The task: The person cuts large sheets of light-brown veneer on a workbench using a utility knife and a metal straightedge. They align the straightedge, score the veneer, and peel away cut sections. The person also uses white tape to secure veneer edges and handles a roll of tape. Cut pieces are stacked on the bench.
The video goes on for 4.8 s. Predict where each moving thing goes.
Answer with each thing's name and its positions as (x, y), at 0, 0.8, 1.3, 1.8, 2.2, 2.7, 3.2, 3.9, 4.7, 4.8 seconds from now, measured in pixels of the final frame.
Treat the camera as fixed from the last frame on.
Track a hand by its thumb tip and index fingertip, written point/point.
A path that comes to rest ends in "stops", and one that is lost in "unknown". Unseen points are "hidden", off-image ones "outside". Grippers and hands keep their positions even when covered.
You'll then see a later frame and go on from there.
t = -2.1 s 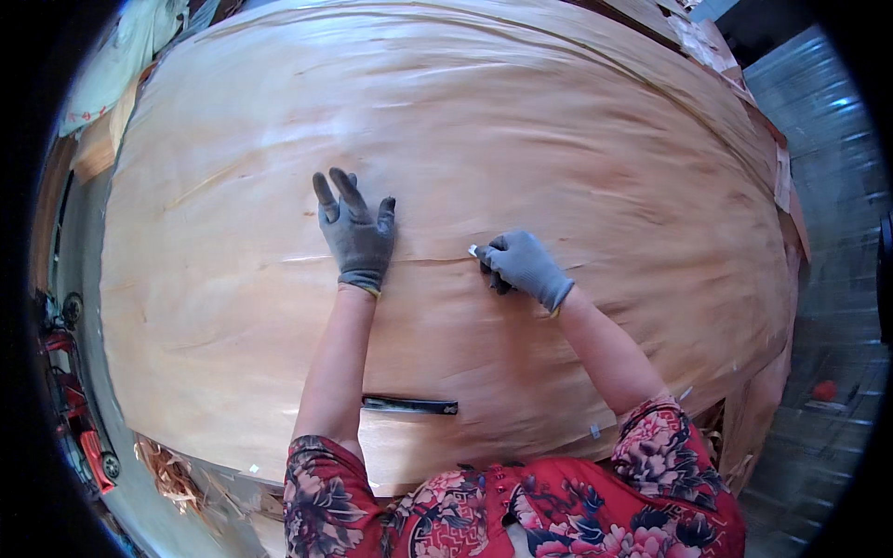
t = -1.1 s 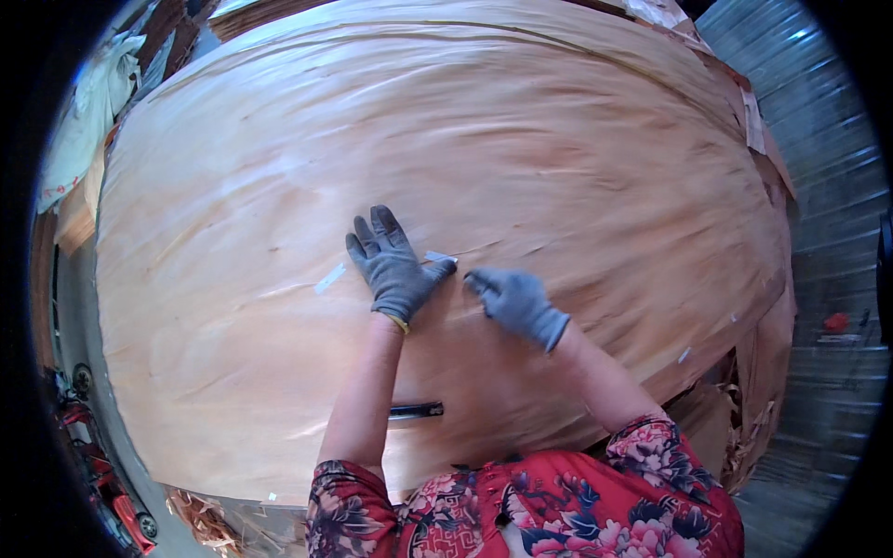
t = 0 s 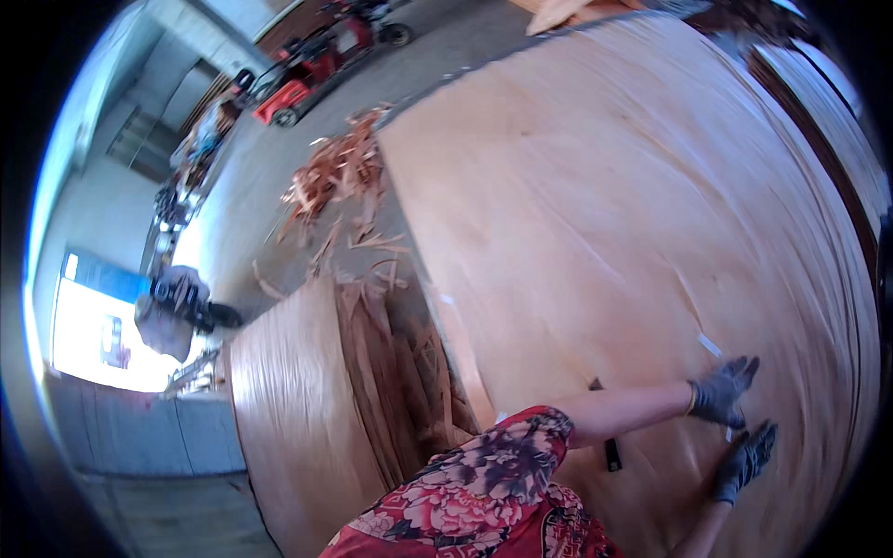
black utility knife: (608, 444) (603, 411) (640, 423) (677, 419) (674, 423) (676, 438) outside outside outside outside
left hand: (737, 433)/(752, 363) (591, 377)/(583, 330) (590, 378)/(581, 332) unknown
right hand: (748, 436)/(772, 423) (611, 426)/(626, 404) (644, 426)/(655, 399) (672, 412)/(669, 417) (672, 415)/(668, 422) (662, 435)/(659, 432) outside outside outside outside

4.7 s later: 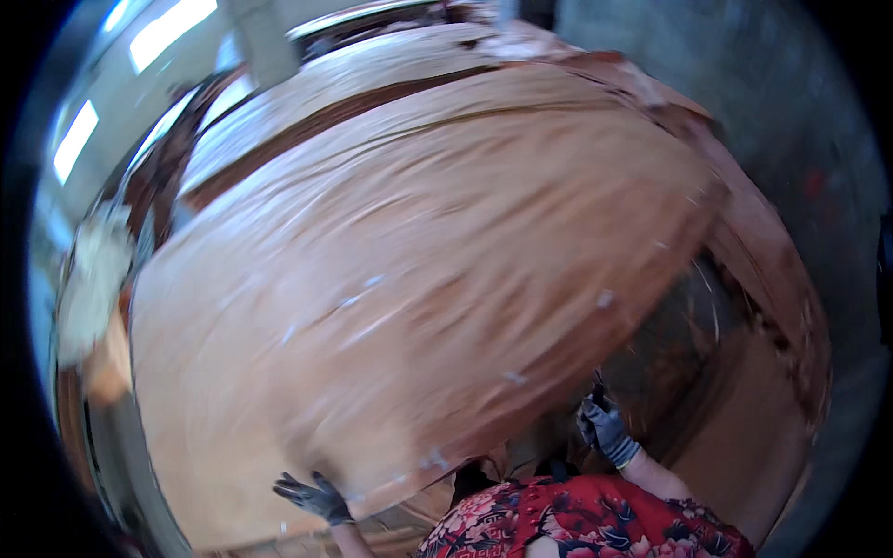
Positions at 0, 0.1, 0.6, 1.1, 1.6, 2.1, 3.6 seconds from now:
black utility knife: (600, 395) (626, 394) (721, 468) (741, 393) (767, 353) (774, 255) (654, 127)
left hand: (316, 472)/(286, 473) (378, 433)/(343, 425) (508, 334)/(490, 309) (566, 239)/(551, 218) (677, 181)/(668, 162) (680, 186)/(673, 168) (705, 207)/(702, 209)
right hand: (589, 400)/(588, 409) (618, 397)/(613, 405) (716, 461)/(709, 461) (737, 390)/(730, 391) (762, 348)/(756, 348) (772, 254)/(768, 256) (657, 131)/(652, 131)

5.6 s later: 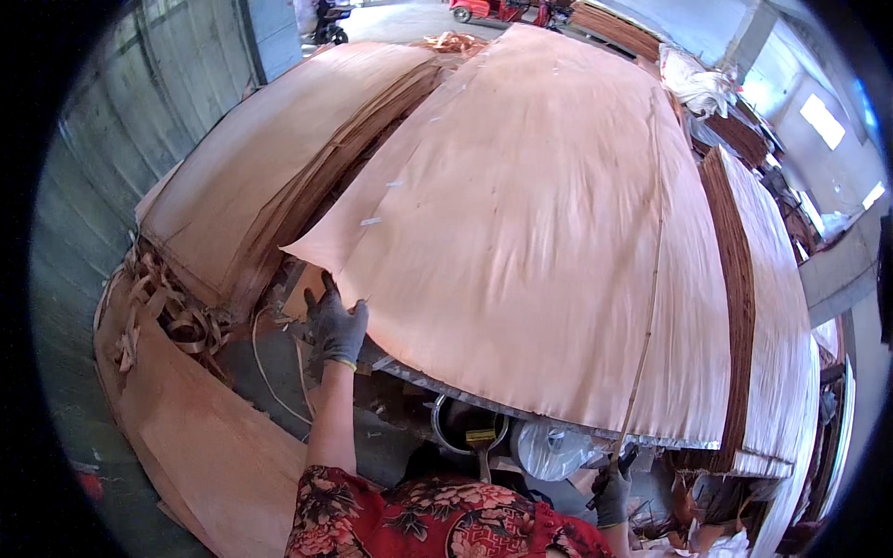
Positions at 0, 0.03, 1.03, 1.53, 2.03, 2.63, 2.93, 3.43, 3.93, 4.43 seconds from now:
black utility knife: (627, 462) (627, 463) (599, 472) (630, 447) (690, 447) (786, 451) (799, 456) (806, 452) (805, 443) (797, 451)
large light-brown veneer sheet: (530, 209) (531, 210) (642, 242) (660, 272) (741, 360) (793, 361) (791, 354) (809, 367) stops
long thin wooden strip: (659, 244) (662, 247) (642, 466) hidden hidden hidden hidden hidden hidden hidden
left hand: (353, 300)/(328, 280) (350, 301)/(323, 279) (652, 410)/(659, 395) (541, 356)/(536, 334) (580, 427)/(549, 406) (688, 464)/(679, 468) (679, 474)/(672, 462) (729, 409)/(726, 402) (771, 400)/(763, 394) (777, 420)/(771, 416)
right hand: (613, 462)/(608, 466) (615, 463)/(610, 469) (591, 479)/(594, 468) (620, 448)/(631, 434) (683, 454)/(671, 460) (783, 450)/(778, 458) (796, 457)/(793, 460) (803, 451)/(802, 455) (803, 442)/(800, 444) (795, 450)/(795, 446)

